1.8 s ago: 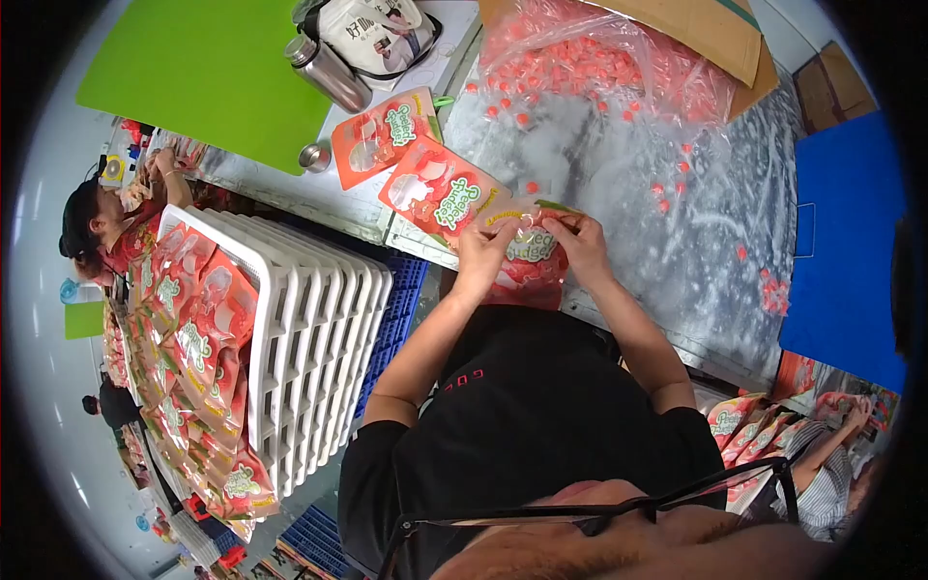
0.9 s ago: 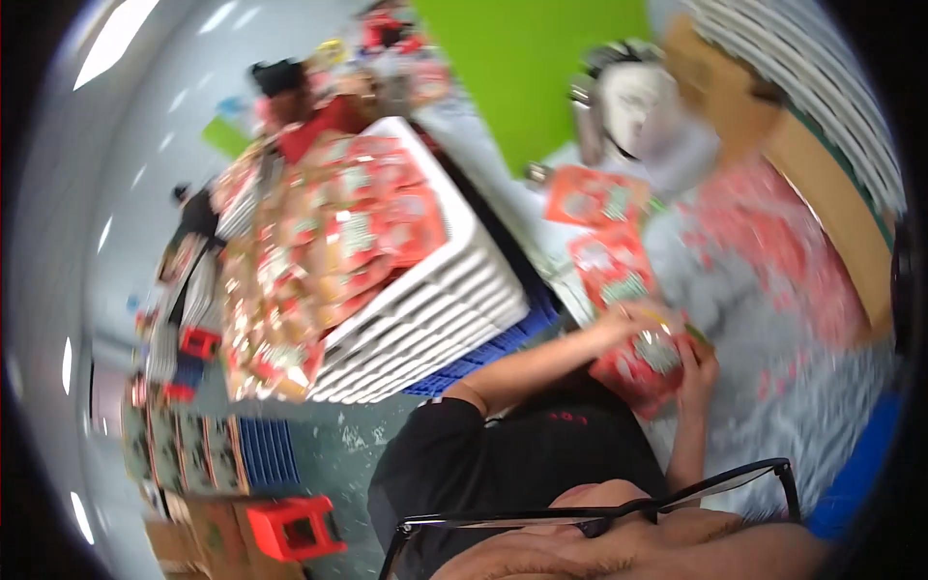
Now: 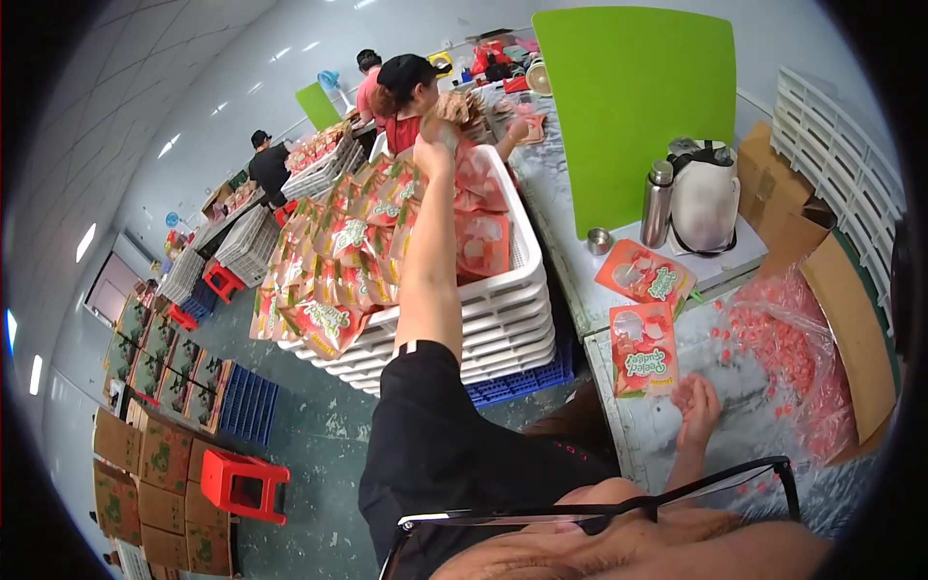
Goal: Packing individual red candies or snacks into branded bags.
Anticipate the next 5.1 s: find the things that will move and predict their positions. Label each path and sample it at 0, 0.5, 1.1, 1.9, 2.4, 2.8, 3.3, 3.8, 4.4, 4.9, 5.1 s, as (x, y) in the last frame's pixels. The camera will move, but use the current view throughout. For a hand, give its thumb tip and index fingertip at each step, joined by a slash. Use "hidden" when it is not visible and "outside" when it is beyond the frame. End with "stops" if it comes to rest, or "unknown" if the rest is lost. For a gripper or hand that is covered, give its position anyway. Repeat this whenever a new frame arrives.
red branded candy pouch: (447, 141) (479, 164) hidden hidden hidden hidden hidden hidden hidden hidden hidden
red branded candy pouch: (642, 348) (642, 348) (642, 344) (638, 358) (639, 388) (631, 422) (621, 415) (611, 406) (616, 399) (619, 390) (625, 389)
handful of red wrapped candies: (761, 472) (761, 472) (761, 472) (761, 472) (761, 472) (761, 472) (748, 478) (688, 409) (687, 412) (679, 420) (698, 418)
left hand: (432, 134)/(425, 135) (499, 153)/(490, 141) (637, 397)/(644, 379) (652, 381)/(646, 383) (662, 401)/(653, 397) (619, 441)/(672, 419) (615, 424)/(662, 394) (602, 415)/(646, 377) (605, 409)/(648, 369) (612, 403)/(655, 363) (619, 407)/(662, 369)
right hand: (700, 382)/(692, 375) (712, 429)/(706, 427) (696, 438)/(692, 434) (641, 413)/(650, 397) (618, 408)/(630, 403) (626, 438)/(636, 431) (766, 454)/(777, 448) (665, 414)/(679, 389) (673, 439)/(698, 415) (666, 418)/(671, 405) (694, 403)/(695, 402)

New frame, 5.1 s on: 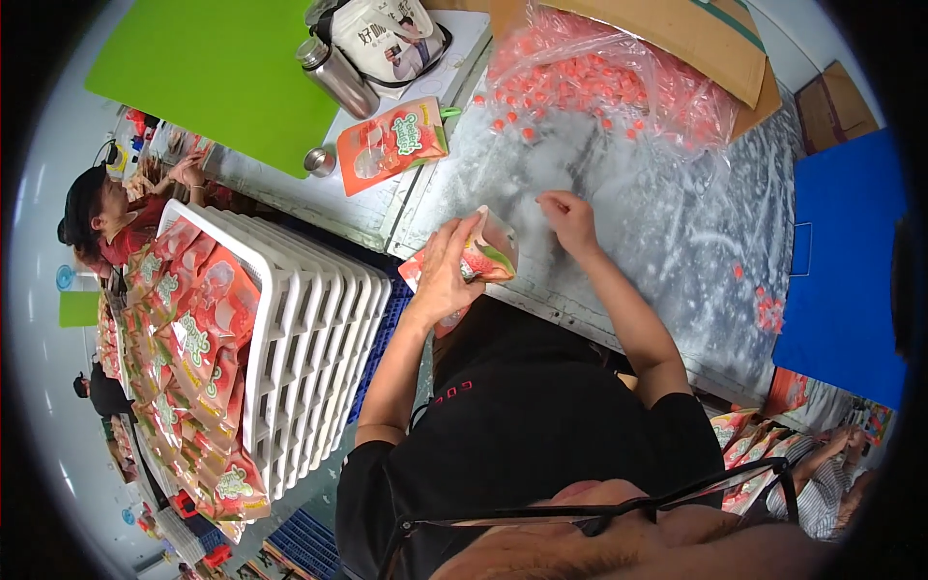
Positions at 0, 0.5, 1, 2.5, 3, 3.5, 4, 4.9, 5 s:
red branded candy pouch: (464, 262) (489, 240) (493, 228) (449, 257) (460, 260) (451, 252) (444, 250) (494, 231) (498, 225)
handful of red wrapped candies: (558, 212) (525, 209) hidden hidden hidden hidden hidden hidden hidden
handful of red wrapped candies: hidden hidden (526, 118) (542, 191) (557, 207) (557, 204) (522, 199) (505, 196) (509, 200)
left hand: (477, 280)/(477, 215) (505, 267)/(499, 202) (496, 255)/(474, 190) (464, 273)/(432, 222) (472, 275)/(445, 223) (464, 267)/(434, 215) (456, 267)/(424, 208) (508, 260)/(484, 192) (511, 252)/(486, 184)
right hand: (542, 201)/(541, 198) (536, 178)/(516, 191) (513, 124)/(518, 105) (488, 194)/(495, 163) (531, 236)/(541, 209) (594, 238)/(610, 216) (501, 212)/(505, 190) (506, 179)/(497, 178) (521, 168)/(499, 173)

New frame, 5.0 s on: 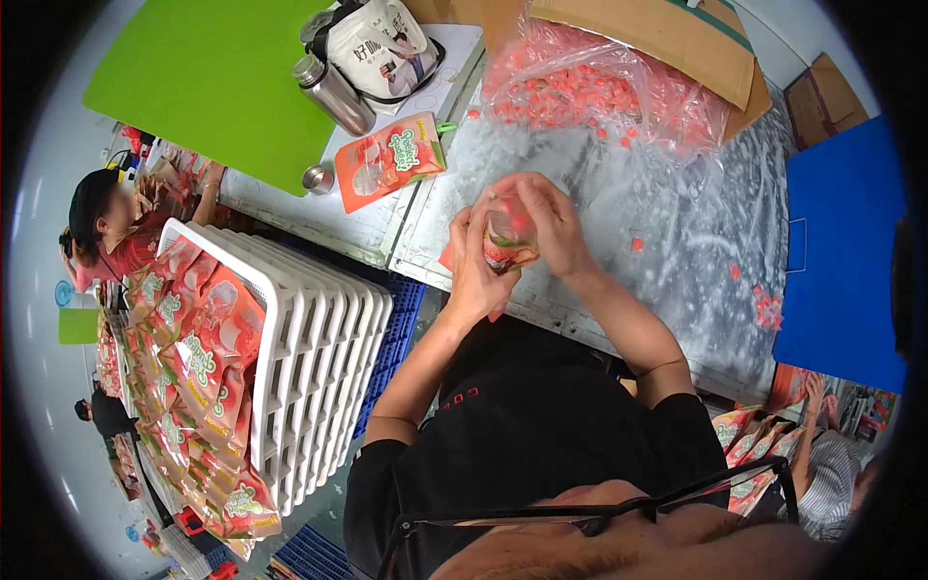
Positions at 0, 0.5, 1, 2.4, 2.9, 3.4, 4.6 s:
red branded candy pouch: (500, 239) (479, 240) (481, 254) (476, 262) (478, 264) (474, 264) (529, 231)
handful of red wrapped candies: hidden (561, 111) (581, 185) (562, 211) (562, 211) (557, 213) (553, 205)
left hand: (513, 266)/(488, 200) (493, 260)/(451, 202) (493, 274)/(460, 216) (494, 281)/(456, 228) (495, 283)/(458, 228) (491, 284)/(457, 227) (538, 258)/(507, 193)
right hand: (523, 184)/(501, 189) (539, 118)/(546, 102) (594, 192)/(594, 169) (603, 230)/(608, 206) (593, 239)/(608, 207) (536, 249)/(536, 207) (563, 180)/(552, 174)

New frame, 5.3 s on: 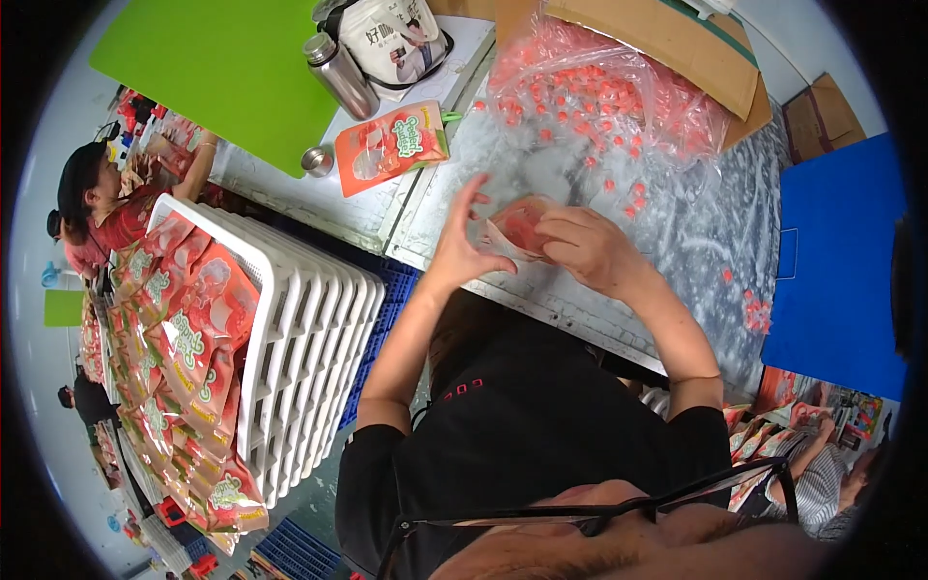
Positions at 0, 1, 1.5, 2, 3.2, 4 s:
red branded candy pouch: (523, 231) (518, 242) (518, 259) (516, 258) stops
left hand: (519, 267)/(476, 175) (515, 239)/(512, 221) (509, 230)/(514, 219) (508, 225)/(512, 216) (497, 234)/(466, 207) (496, 232)/(498, 223)
right hand: (557, 257)/(552, 246) (557, 223)/(551, 221) (541, 230)/(534, 225) (531, 227)/(526, 217) (538, 215)/(533, 212) (527, 231)/(522, 223)

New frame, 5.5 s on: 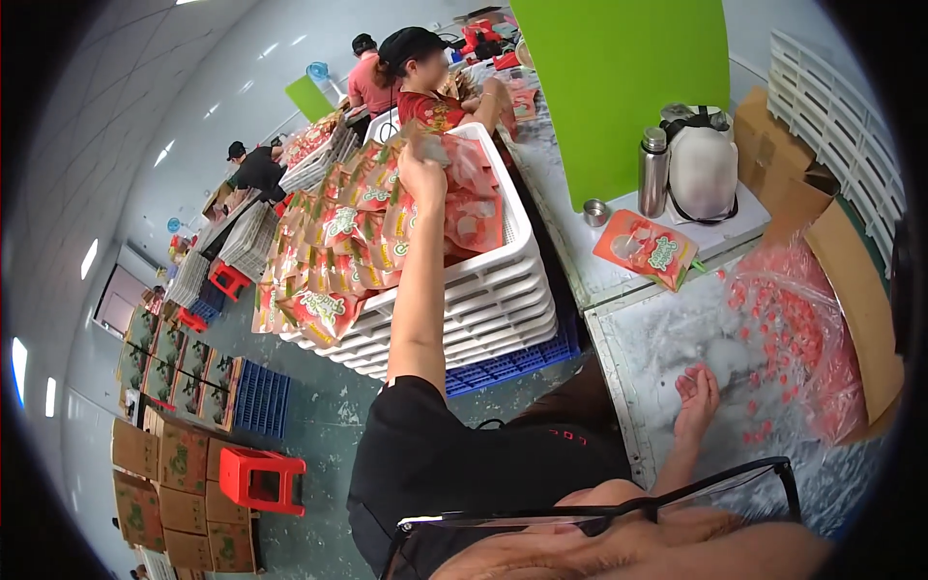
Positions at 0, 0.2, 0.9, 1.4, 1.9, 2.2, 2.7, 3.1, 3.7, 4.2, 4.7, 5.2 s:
red branded candy pouch: (425, 157) (457, 154) hidden hidden hidden hidden hidden hidden hidden hidden hidden hidden
red branded candy pouch: (644, 248) (644, 248) (644, 248) (648, 248) (665, 312) (664, 337) (655, 387) (654, 382) (643, 381) (654, 381) (650, 361) (646, 351)
handful of red wrapped candies: hidden hidden hidden hidden (759, 395) (759, 395) (759, 395) (751, 399) (718, 414) (706, 408) (689, 393) (684, 381)
left hand: (424, 152)/(409, 137) (485, 148)/(469, 121) (680, 280)/(673, 254) (668, 274)/(660, 274) (668, 343)/(660, 339) (666, 359)/(655, 363) (626, 411)/(690, 383) (628, 392)/(675, 359) (619, 392)/(662, 356) (630, 394)/(672, 350) (630, 378)/(667, 335) (630, 383)/(676, 350)
right hand: (704, 373)/(699, 364) (706, 394)/(703, 387) (733, 407)/(766, 397) (730, 388)/(754, 378) (664, 362)/(676, 348) (641, 382)/(654, 368) (628, 411)/(637, 397) (728, 381)/(754, 368) (731, 430)/(744, 414) (694, 414)/(710, 395) (670, 402)/(683, 380) (679, 387)/(683, 377)

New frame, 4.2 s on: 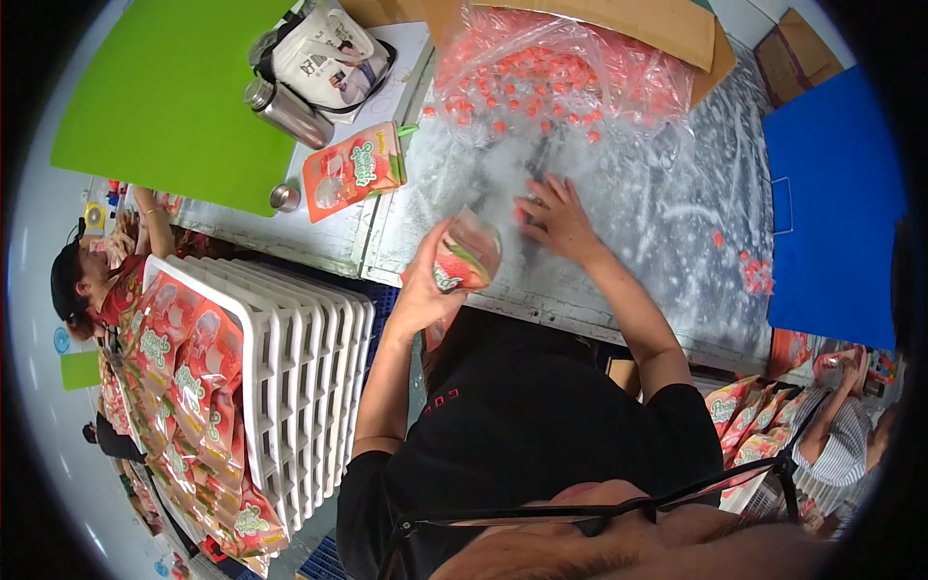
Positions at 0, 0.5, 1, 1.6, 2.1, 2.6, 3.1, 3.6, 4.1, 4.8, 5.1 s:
red branded candy pouch: (461, 270) (438, 259) (425, 257) (447, 238) (428, 248) (435, 253) (437, 249) (445, 241) (451, 231) (433, 216) (430, 225)
handful of red wrapped candies: (534, 212) (506, 222) (486, 230) hidden hidden hidden hidden hidden hidden hidden hidden
handful of red wrapped candies: hidden hidden hidden hidden (531, 146) (535, 194) (529, 188) (543, 186) (479, 198) hidden hidden
handful of red wrapped candies: hidden hidden hidden hidden hidden hidden hidden hidden hidden (477, 114) (516, 156)
left hand: (463, 290)/(448, 221) (448, 277)/(429, 215) (454, 276)/(451, 215) (469, 257)/(435, 203) (451, 271)/(415, 217) (456, 273)/(422, 220) (455, 268)/(422, 217) (468, 263)/(434, 210) (483, 254)/(451, 200) (464, 248)/(420, 199) (456, 255)/(417, 208)
right hand: (532, 223)/(525, 197) (502, 241)/(489, 217) (491, 233)/(483, 223) (497, 154)/(487, 152) (526, 159)/(523, 135) (565, 183)/(565, 156) (523, 218)/(517, 178) (523, 189)/(520, 179) (471, 185)/(472, 179) (462, 129)/(462, 110) (507, 171)/(502, 145)

